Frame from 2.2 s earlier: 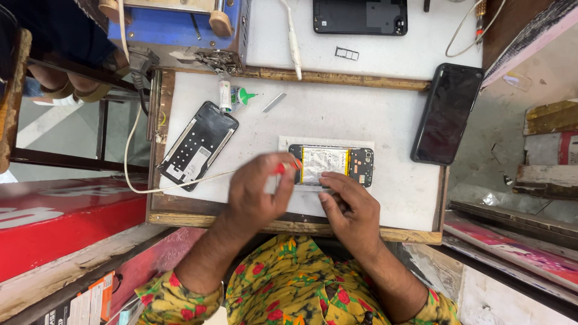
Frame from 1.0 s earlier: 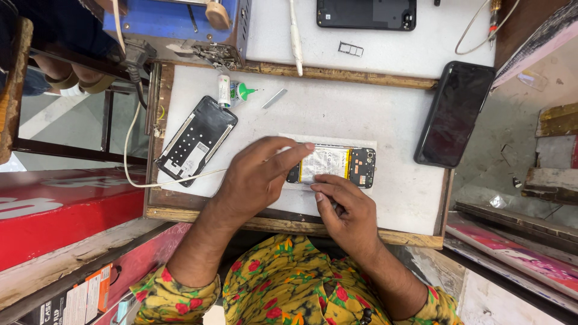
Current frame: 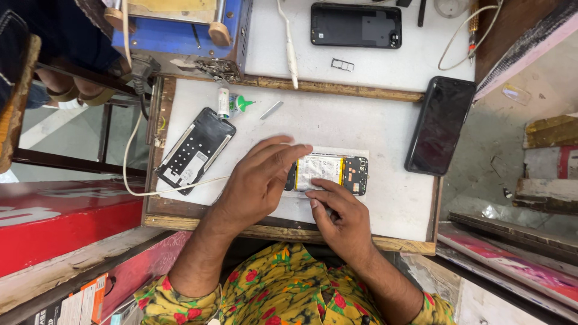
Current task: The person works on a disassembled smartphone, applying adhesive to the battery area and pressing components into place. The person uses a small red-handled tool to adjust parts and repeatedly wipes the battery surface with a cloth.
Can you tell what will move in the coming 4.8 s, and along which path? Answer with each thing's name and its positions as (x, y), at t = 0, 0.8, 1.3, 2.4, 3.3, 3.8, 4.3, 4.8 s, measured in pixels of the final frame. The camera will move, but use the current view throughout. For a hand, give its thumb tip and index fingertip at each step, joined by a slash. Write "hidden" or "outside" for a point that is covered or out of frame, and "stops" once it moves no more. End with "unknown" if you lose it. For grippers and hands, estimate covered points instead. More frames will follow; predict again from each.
small red-handled screwdriver: hidden hidden hidden hidden (313, 114) (291, 152) (293, 191) (304, 206)
left hand: (290, 165)/(305, 142) (293, 169)/(303, 145) (294, 175)/(303, 153) (291, 166)/(292, 140) (316, 125)/(315, 84) (300, 162)/(276, 120) (302, 201)/(281, 162) (307, 211)/(299, 188)
right hand: (315, 203)/(310, 193) (315, 208)/(310, 201) (312, 210)/(306, 200) (311, 208)/(306, 200) (315, 206)/(310, 199) (327, 201)/(335, 178) (316, 208)/(319, 202) (315, 210)/(315, 201)

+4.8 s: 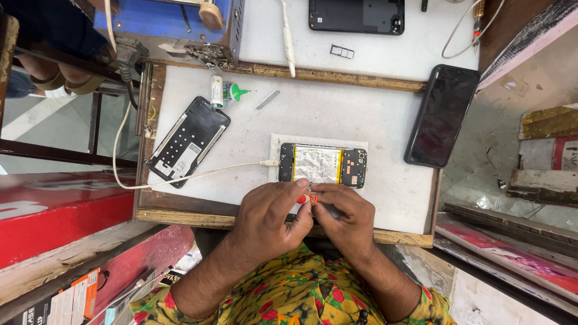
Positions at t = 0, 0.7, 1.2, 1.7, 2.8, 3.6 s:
small red-handled screwdriver: (304, 199) (307, 199) (300, 198) (297, 197) (261, 172) (276, 161)
left hand: (307, 204)/(300, 180) (304, 204)/(300, 187) (306, 203)/(294, 180) (307, 202)/(290, 180) (272, 172)/(248, 160) (281, 165)/(268, 147)

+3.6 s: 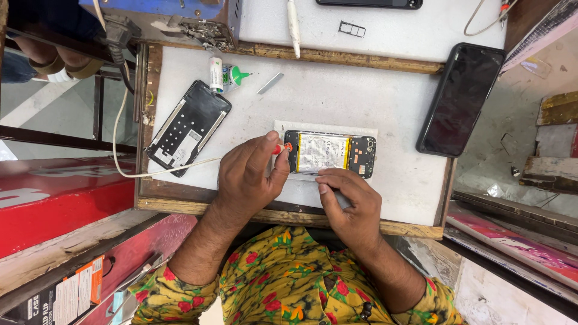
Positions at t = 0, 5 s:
left hand: (286, 152)/(270, 134) (296, 144)/(305, 125)

